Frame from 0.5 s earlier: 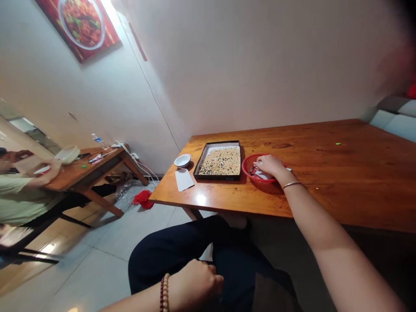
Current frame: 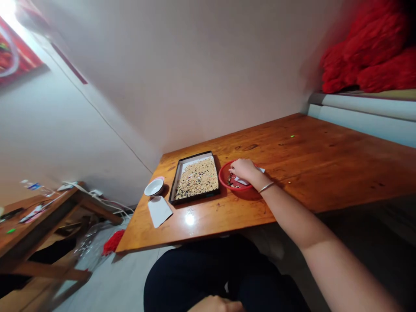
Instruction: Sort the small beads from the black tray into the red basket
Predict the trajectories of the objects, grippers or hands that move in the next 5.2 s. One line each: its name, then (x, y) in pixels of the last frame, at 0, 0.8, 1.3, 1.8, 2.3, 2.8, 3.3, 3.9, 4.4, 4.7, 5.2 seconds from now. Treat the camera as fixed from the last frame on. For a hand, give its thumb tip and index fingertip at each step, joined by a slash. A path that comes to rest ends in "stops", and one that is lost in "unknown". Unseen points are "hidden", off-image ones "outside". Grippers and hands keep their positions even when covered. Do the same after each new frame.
small white cloth pouch: (242, 179) (240, 178) (243, 177) (243, 169) (241, 173) (252, 171) (250, 178) (246, 163) (238, 178) (235, 182) (231, 183)
right hand: (231, 170)/(235, 171) (235, 172)/(234, 172) (238, 173)/(237, 172) (235, 159)/(235, 159) (235, 166)/(235, 162) (243, 160)/(245, 160) (237, 168)/(241, 172) (243, 147)/(247, 158) (231, 166)/(233, 173) (229, 167)/(236, 174) (224, 178)/(221, 175)

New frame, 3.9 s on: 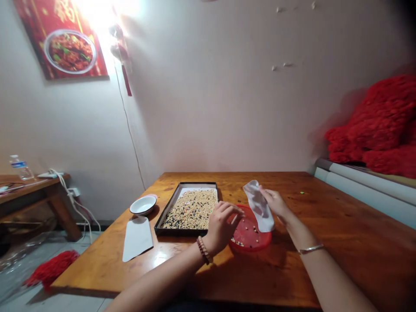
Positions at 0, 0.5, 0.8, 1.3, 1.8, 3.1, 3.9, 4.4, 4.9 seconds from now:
small white cloth pouch: (259, 206) (247, 222) (243, 226) (238, 225) (238, 225) (271, 187) (248, 217) (245, 221) (247, 222)
left hand: (241, 216)/(242, 217) (236, 216)/(238, 215) (233, 216)/(232, 219) (232, 213)/(228, 204) (232, 213)/(230, 206) (224, 206)/(223, 200) (200, 209)/(200, 210) stops
right hand: (259, 187)/(260, 200) (244, 205)/(242, 214) (241, 204)/(246, 216) (232, 216)/(228, 211) (233, 216)/(230, 214) (274, 185)/(276, 186) (244, 207)/(246, 213) stops

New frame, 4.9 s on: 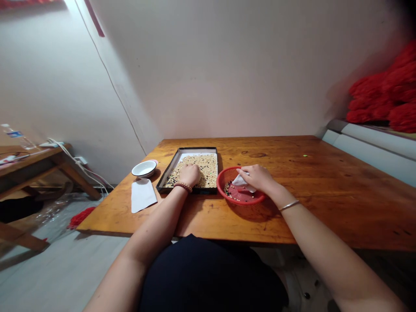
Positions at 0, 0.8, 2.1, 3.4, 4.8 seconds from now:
small white cloth pouch: (242, 182) (241, 179) (240, 177) (253, 156) (236, 174)
left hand: (197, 171)/(197, 173) (199, 171)/(197, 171) (200, 172)/(198, 172) (208, 176)/(207, 176) (228, 175)/(229, 177)
right hand: (239, 170)/(241, 176) (239, 169)/(241, 175) (239, 170)/(241, 173) (262, 149)/(260, 154) (237, 164)/(238, 173)

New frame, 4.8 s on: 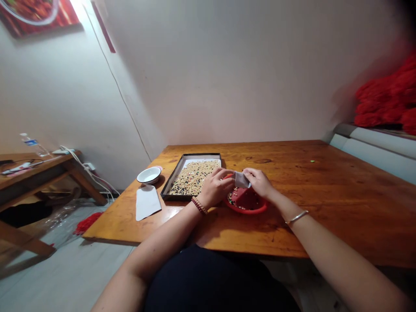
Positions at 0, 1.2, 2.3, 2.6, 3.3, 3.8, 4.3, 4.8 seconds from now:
small white cloth pouch: (242, 181) (236, 185) (285, 152) (257, 168) (249, 180) (245, 178) (246, 181) (246, 182)
left hand: (233, 182)/(234, 184) (230, 181)/(225, 187) (208, 166)/(208, 161) (206, 177)/(205, 175) (211, 183)/(210, 184) stops
right hand: (243, 171)/(244, 180) (234, 182)/(230, 180) (293, 150)/(292, 148) (251, 167)/(250, 168) (247, 181)/(242, 180) (245, 177)/(241, 180) (242, 173)/(245, 181) (239, 176)/(245, 183)

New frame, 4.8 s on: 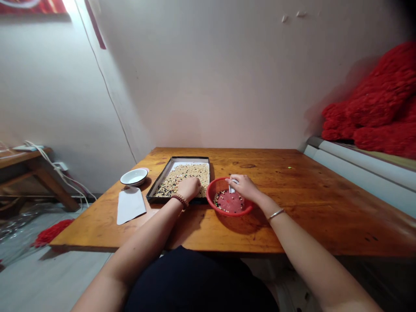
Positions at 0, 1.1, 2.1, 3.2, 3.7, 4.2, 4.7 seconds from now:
left hand: (201, 186)/(199, 189) (201, 184)/(198, 186) (221, 186)/(223, 185) (224, 189)/(225, 187) (223, 185)/(225, 184) stops
right hand: (226, 181)/(231, 187) (225, 183)/(226, 186) (224, 182)/(228, 190) (224, 187)/(222, 187) (226, 187)/(225, 189) (224, 190)/(222, 188) (228, 187)/(222, 189)

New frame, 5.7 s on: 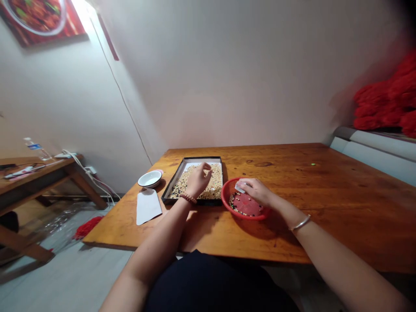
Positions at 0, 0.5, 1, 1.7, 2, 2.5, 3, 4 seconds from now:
left hand: (212, 173)/(212, 172) (205, 183)/(205, 184) (207, 185)/(205, 186) (206, 183)/(205, 184) (207, 184)/(205, 186) (227, 181)/(227, 181) (237, 188)/(236, 188) (230, 185)/(231, 186)
right hand: (237, 183)/(242, 194) (238, 182)/(244, 194) (238, 179)/(241, 188) (238, 178)/(239, 184) (237, 180)/(238, 187) (238, 178)/(241, 185) (240, 175)/(242, 183) (237, 178)/(237, 182)

